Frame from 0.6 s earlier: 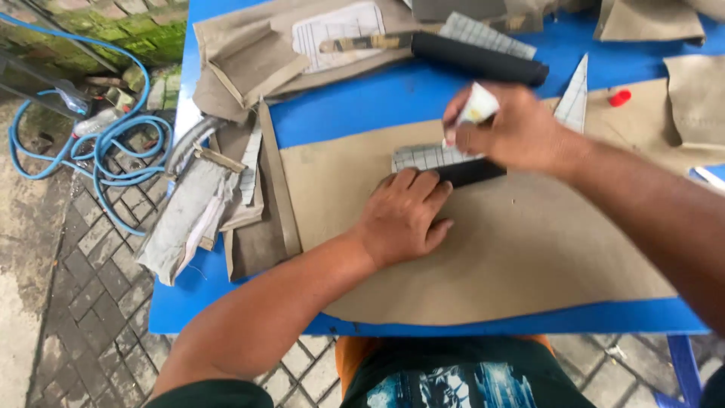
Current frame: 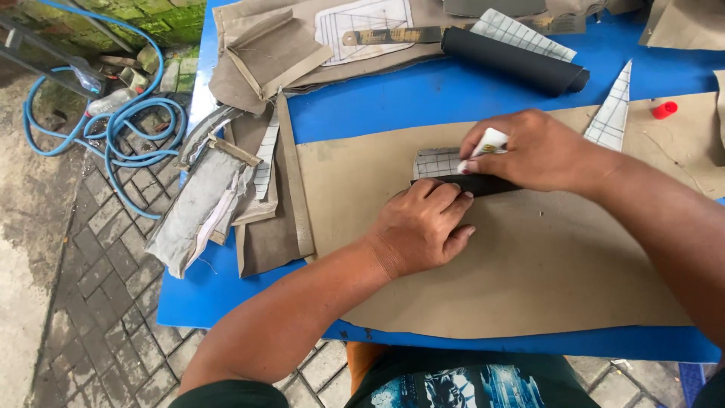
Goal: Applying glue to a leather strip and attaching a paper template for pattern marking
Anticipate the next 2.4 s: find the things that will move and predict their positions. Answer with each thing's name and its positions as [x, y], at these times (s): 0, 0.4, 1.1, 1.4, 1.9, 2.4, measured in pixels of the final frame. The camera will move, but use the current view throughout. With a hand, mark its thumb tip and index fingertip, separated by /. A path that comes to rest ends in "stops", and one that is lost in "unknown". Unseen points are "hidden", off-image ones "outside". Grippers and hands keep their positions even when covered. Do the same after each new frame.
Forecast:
white glue tube: [488, 145] [522, 145] [504, 151] [494, 167] [564, 97] [525, 140]
small black leather strip with grid backing: [467, 181] [478, 178] [470, 165] [465, 167] [476, 164] [471, 166]
left hand: [469, 230]/[465, 200] [467, 228]/[470, 196] [429, 170]/[449, 143] [458, 195]/[468, 183] [473, 233]/[466, 184] [476, 238]/[470, 180]
right hand: [473, 175]/[467, 163] [524, 157]/[504, 159] [495, 165]/[494, 151] [490, 136]/[487, 155] [538, 88]/[515, 92] [491, 162]/[493, 151]

